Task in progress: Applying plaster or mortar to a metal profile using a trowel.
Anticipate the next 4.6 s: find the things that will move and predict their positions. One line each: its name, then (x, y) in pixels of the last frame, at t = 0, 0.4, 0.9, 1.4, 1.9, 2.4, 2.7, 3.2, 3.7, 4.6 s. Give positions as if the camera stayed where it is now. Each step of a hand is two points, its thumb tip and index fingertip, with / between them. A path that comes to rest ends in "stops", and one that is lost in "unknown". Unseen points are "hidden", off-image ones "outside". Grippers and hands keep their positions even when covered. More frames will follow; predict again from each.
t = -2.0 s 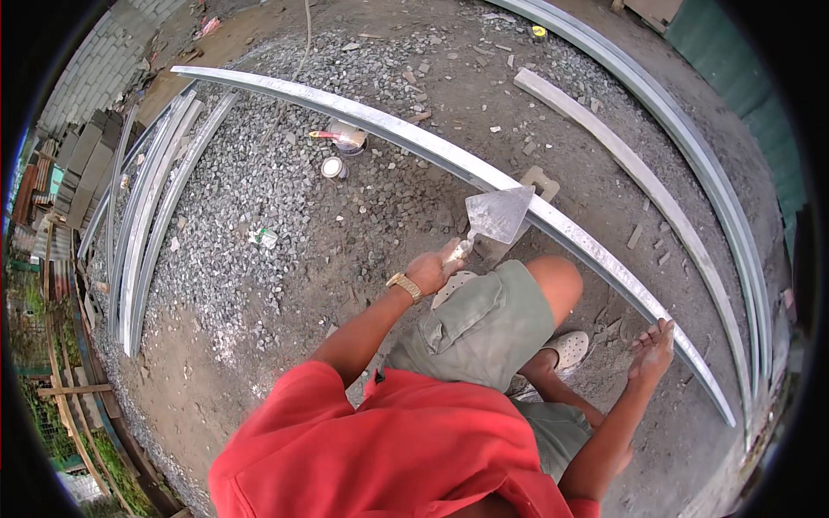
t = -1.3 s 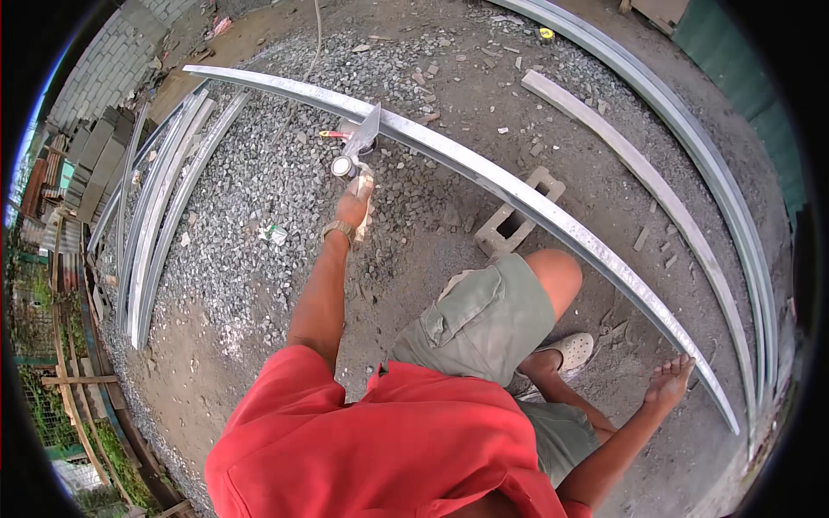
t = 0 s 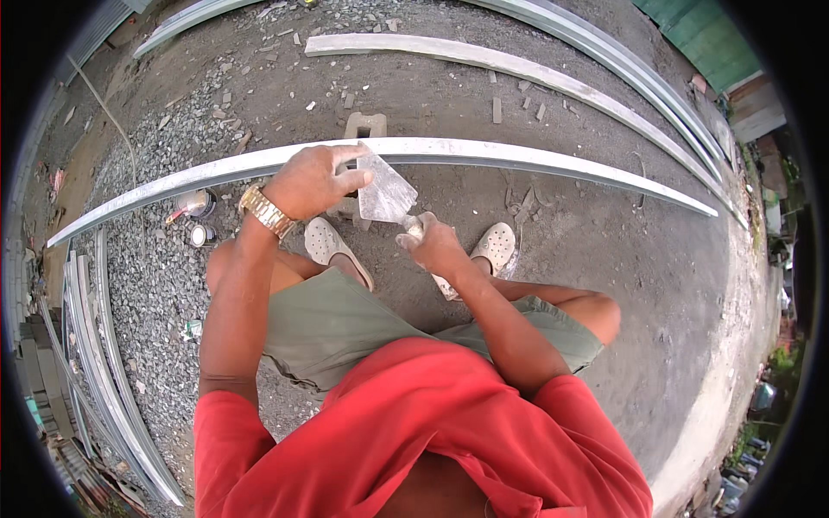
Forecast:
pointed steel trowel with white handle: (399, 210) (540, 204) (489, 204) (533, 206) (520, 198) (528, 190) (398, 184) (542, 199) (445, 200) (534, 207)
long silver rectangular metal profile: (369, 150) (369, 150) (369, 150) (348, 149) (336, 150) (347, 149) (350, 152) (350, 149) (348, 152) (365, 149)
left hand: (369, 180)/(362, 160) (335, 93)/(336, 84) (309, 97)/(308, 87) (361, 163)/(354, 137) (376, 165)/(373, 136) (364, 153)/(363, 132) (351, 150)/(348, 132) (300, 117)/(307, 109) (295, 119)/(298, 115) (302, 123)/(305, 122)
right hand: (408, 233)/(425, 229) (540, 216)/(546, 230) (505, 219)/(520, 216) (553, 225)/(562, 230) (525, 225)/(534, 225) (523, 210)/(537, 209) (418, 213)/(428, 205) (550, 222)/(561, 222) (472, 213)/(489, 208) (547, 224)/(554, 239)

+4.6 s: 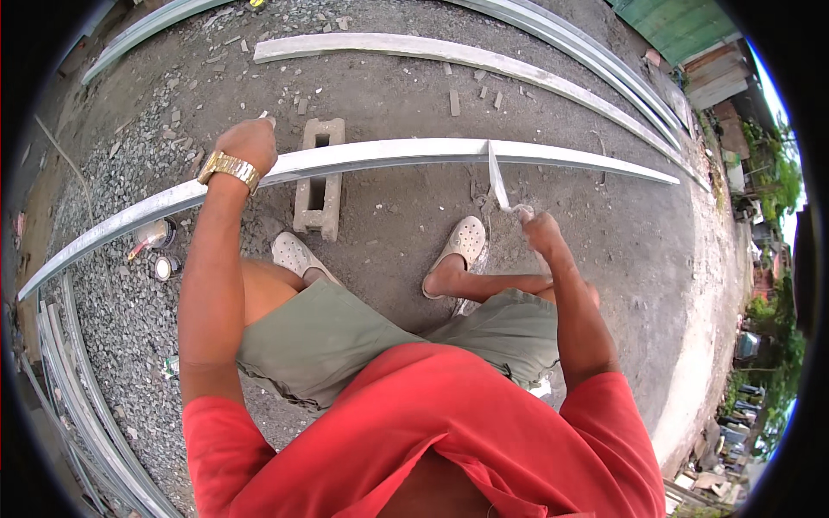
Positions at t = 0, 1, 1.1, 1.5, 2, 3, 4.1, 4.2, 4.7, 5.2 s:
pointed steel trowel with white handle: (504, 198) (507, 167) (546, 162) (554, 160) (423, 141) (437, 166) (505, 193) (531, 187) (475, 191) (538, 197)
long silver rectangular metal profile: (330, 159) (335, 156) (346, 155) (347, 160) (309, 162) (340, 160) (379, 155) (381, 155) (378, 156) (375, 157)
left hand: (263, 139)/(265, 137) (277, 147)/(282, 129) (284, 155)/(287, 137) (237, 181)/(236, 171) (246, 159)/(244, 133) (205, 115)/(194, 100) (326, 172)/(324, 151) (325, 170)/(325, 151) stops
right hand: (519, 214)/(527, 227) (519, 162)/(534, 168) (550, 167)/(558, 166) (566, 188)/(567, 184) (466, 171)/(464, 169) (440, 201)/(455, 200) (509, 216)/(516, 227) (523, 212)/(529, 224) (480, 218)/(489, 227) (523, 220)/(529, 233)

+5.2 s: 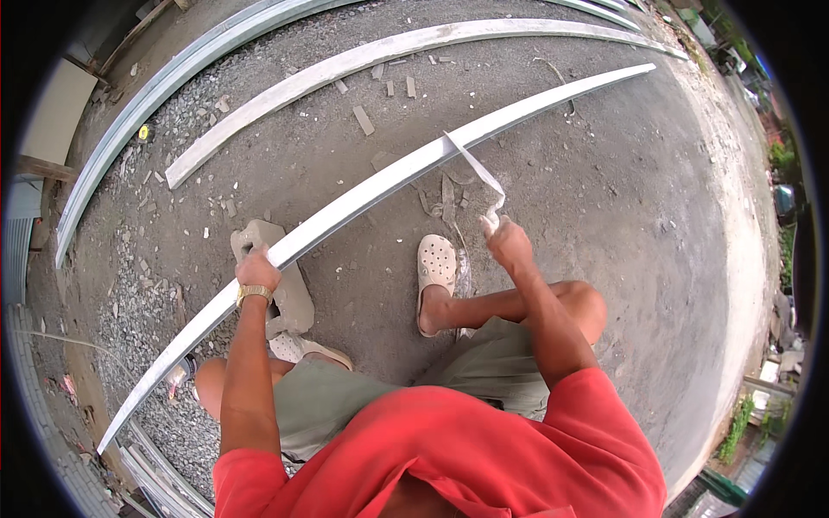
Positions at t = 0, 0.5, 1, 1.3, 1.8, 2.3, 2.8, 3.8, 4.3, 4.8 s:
pointed steel trowel with white handle: (492, 185) (516, 151) (406, 222) (544, 143) (481, 180) (520, 182) (529, 157) (510, 158) (505, 163) (549, 146)
long silver rectangular metal profile: (303, 238) (306, 238) (304, 239) (307, 238) (331, 233) (336, 242) (337, 246) (355, 232) (353, 233) (344, 242)
left hand: (267, 264)/(266, 250) (271, 263)/(270, 247) (268, 266)/(268, 249) (284, 263)/(275, 244) (328, 262)/(313, 229) (333, 269)/(319, 227) (337, 272)/(315, 232) (334, 278)/(301, 245) (338, 276)/(305, 243) (342, 275)/(308, 242)
right hand: (484, 222)/(501, 228) (503, 181)/(517, 195) (421, 252)/(442, 248) (533, 165)/(540, 189) (485, 223)/(500, 215) (506, 221)/(518, 225) (523, 191)/(532, 190) (502, 187)/(512, 189) (495, 196)/(505, 198) (527, 167)/(529, 174)

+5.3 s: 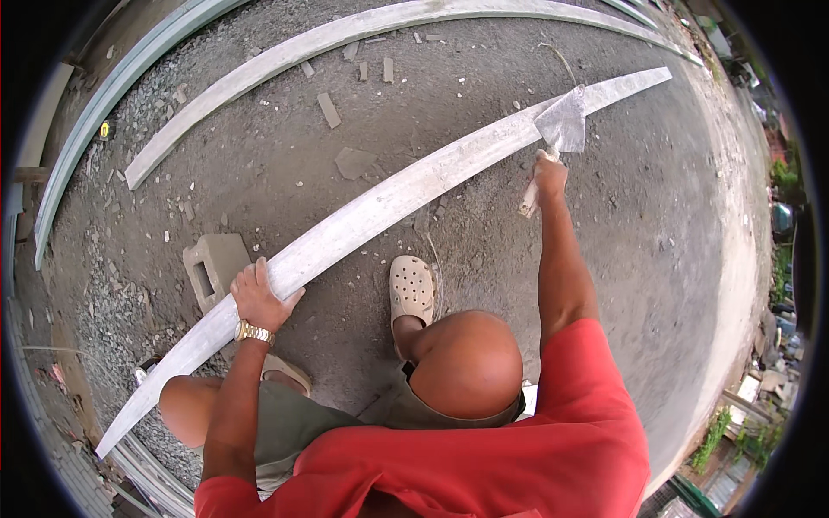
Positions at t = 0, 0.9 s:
pointed steel trowel with white handle: (557, 137) (475, 163)
right hand: (534, 155)/(534, 165) (466, 203)/(475, 204)

